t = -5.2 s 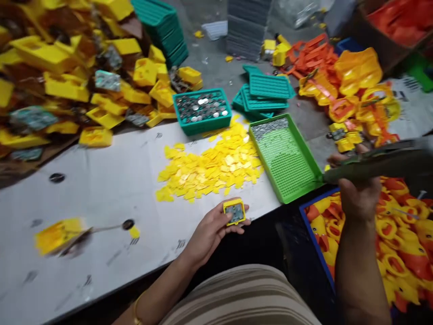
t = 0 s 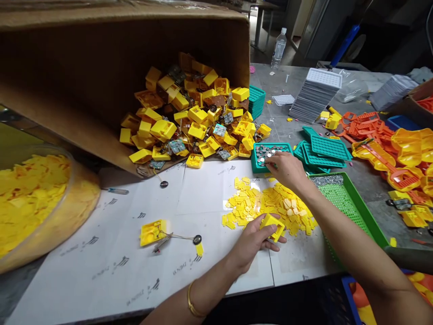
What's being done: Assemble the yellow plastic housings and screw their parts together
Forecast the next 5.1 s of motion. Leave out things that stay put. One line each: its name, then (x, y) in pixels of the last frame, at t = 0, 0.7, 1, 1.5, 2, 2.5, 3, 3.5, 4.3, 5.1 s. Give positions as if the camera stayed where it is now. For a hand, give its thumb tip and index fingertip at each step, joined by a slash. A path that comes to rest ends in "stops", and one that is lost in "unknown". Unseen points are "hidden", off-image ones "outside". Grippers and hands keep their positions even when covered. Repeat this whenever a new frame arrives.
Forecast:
yellow plastic housing with circuit board: (273, 227) (253, 206) (258, 209) (256, 210) (256, 209) (253, 206) (249, 205) (260, 214) (256, 208) (265, 214)
left hand: (281, 225)/(280, 219) (261, 207)/(262, 204) (259, 207)/(262, 203) (260, 209)/(262, 205) (257, 207)/(258, 207) (254, 204)/(256, 200) (257, 205)/(256, 199) (266, 217)/(265, 207) (256, 205)/(261, 201) (265, 215)/(265, 204)
right hand: (269, 164)/(265, 168) (264, 205)/(265, 209) (269, 205)/(264, 204) (266, 209)/(263, 211) (264, 163)/(261, 162) (262, 184)/(260, 184) (259, 205)/(258, 207) (264, 216)/(264, 204) (265, 220)/(260, 214) (271, 222)/(270, 216)

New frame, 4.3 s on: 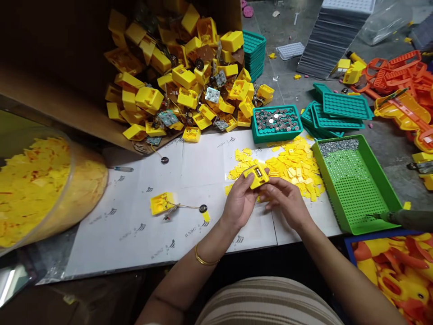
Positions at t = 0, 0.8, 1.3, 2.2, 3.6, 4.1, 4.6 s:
yellow plastic housing with circuit board: (256, 176) (265, 181) (250, 186) (276, 215) (278, 214) (276, 213) (297, 214)
gray electric screwdriver: (413, 219) (413, 219) (413, 219) (413, 219) (413, 219) (413, 219) outside
small flat yellow battery cover: hidden hidden hidden hidden (284, 212) (278, 210) (299, 212)
left hand: (255, 173)/(262, 169) (264, 182)/(266, 172) (253, 189)/(249, 178) (274, 206)/(276, 201) (273, 210)/(272, 200) (278, 209)/(275, 204) (296, 208)/(296, 206)
right hand: (265, 187)/(261, 182) (272, 189)/(270, 183) (288, 187)/(285, 185) (283, 214)/(274, 215) (291, 216)/(291, 214) (282, 217)/(281, 213) (404, 206)/(414, 188)

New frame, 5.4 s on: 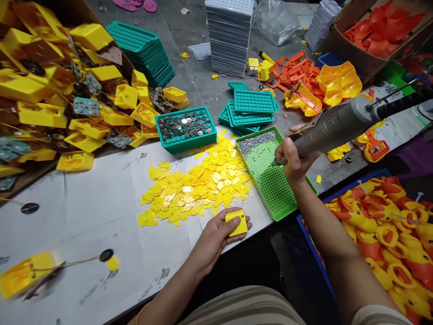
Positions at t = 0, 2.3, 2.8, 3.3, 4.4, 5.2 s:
yellow plastic housing with circuit board: (236, 223) (239, 236) outside hidden hidden hidden
yellow plastic housing with wired circuit board and speaker: (27, 274) (27, 274) (27, 274) (27, 274) (135, 275) (173, 258)
left hand: (242, 217)/(240, 211) (244, 229)/(247, 228) outside outside (142, 303)/(144, 281) (167, 258)/(180, 243)

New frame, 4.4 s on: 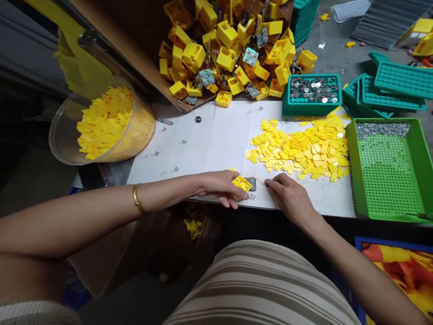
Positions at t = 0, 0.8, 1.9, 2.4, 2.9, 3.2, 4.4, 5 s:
yellow plastic housing with wired circuit board and speaker: (241, 183) (265, 188) (266, 190) (268, 196) (268, 209) (269, 201) (274, 196) (282, 200)
left hand: (252, 199)/(245, 190) (268, 183)/(274, 180) (276, 193)/(274, 182) (282, 204)/(278, 188) (283, 205)/(281, 207) (280, 196)/(281, 195) (276, 189)/(284, 185) (283, 197)/(292, 187)
right hand: (270, 187)/(265, 184) (273, 190)/(268, 187) (278, 193)/(271, 191) (292, 175)/(286, 168) (284, 190)/(282, 186) (290, 186)/(282, 179) (289, 215)/(279, 213) (304, 206)/(300, 200)

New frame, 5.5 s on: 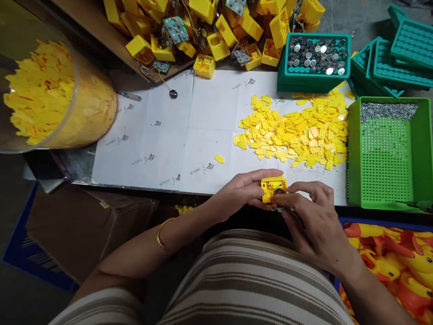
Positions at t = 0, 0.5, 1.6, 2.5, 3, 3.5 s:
yellow plastic housing with wired circuit board and speaker: (273, 190) (271, 190) (271, 193) (267, 193) (270, 179) (303, 176)
left hand: (272, 192)/(283, 175) (269, 202)/(281, 175) (274, 205)/(280, 182) (276, 200)/(281, 182) (272, 178)/(274, 164) (308, 177)/(308, 169)
right hand: (285, 210)/(274, 205) (290, 205)/(286, 196) (282, 204)/(280, 198) (275, 192)/(274, 192) unknown

